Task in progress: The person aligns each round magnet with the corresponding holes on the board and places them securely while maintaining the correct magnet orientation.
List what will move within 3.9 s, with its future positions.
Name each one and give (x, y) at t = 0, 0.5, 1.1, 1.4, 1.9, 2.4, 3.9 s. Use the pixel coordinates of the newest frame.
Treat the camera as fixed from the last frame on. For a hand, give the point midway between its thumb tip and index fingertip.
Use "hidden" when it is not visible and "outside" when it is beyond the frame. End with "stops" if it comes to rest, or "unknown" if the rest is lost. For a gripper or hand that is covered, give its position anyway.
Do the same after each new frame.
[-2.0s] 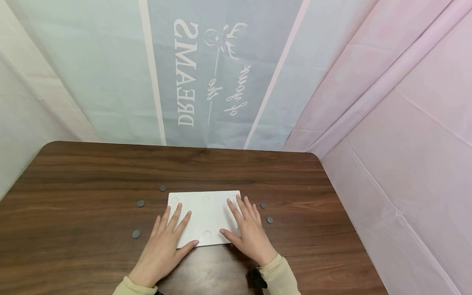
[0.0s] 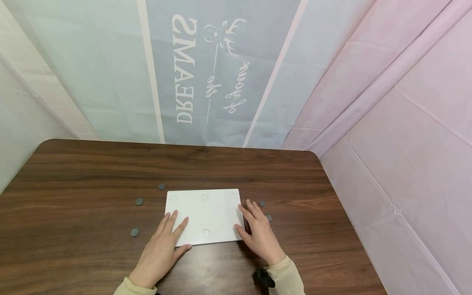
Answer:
right hand: (241, 218) (247, 219) (254, 219) (260, 219) (266, 221) (269, 222) (271, 221)

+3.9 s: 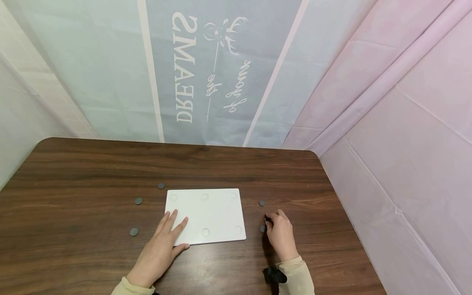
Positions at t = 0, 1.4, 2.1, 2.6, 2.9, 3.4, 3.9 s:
round dark gray magnet: (268, 219) (268, 220) (266, 220) (263, 219) (261, 220) (257, 221) (251, 224)
right hand: (270, 220) (270, 224) (269, 222) (267, 223) (264, 224) (260, 225) (254, 227)

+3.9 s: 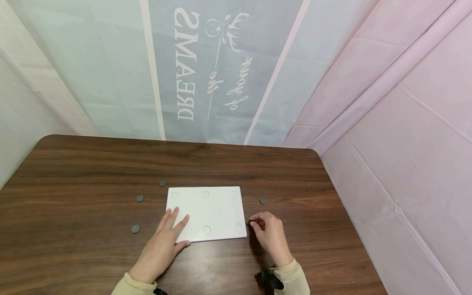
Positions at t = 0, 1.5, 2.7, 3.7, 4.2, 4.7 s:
round dark gray magnet: (251, 221) (239, 227) stops
right hand: (255, 224) (243, 228) (243, 228) (254, 223) (258, 223) (263, 226)

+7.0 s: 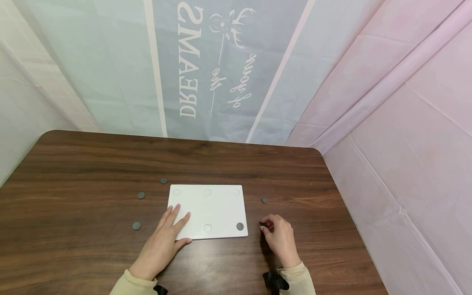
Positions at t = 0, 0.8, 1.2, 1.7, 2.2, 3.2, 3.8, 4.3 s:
round dark gray magnet: (263, 224) (259, 221) (254, 220) (249, 220) (245, 221) (237, 221) (232, 222) (226, 223)
right hand: (266, 228) (262, 225) (257, 224) (252, 224) (247, 225) (238, 224) (233, 226) (227, 227)

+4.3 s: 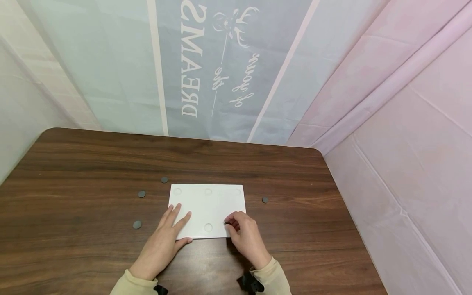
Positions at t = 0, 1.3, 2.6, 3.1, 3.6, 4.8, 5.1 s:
round dark gray magnet: (227, 223) (216, 224) (209, 227) stops
right hand: (228, 227) (217, 227) (209, 228) (210, 229) (210, 229) (211, 227) (217, 224)

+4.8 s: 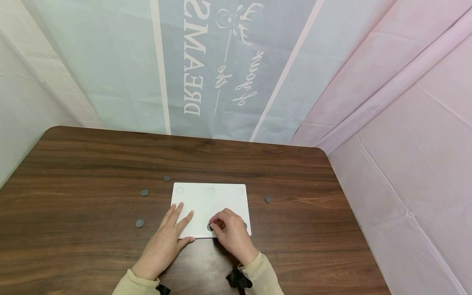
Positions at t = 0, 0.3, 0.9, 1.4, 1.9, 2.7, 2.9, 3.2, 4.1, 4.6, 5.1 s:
right hand: (213, 227) (219, 223) (231, 222) (238, 222) (242, 220) (251, 215) (252, 214) (254, 214) (261, 208) (263, 207) (265, 206)

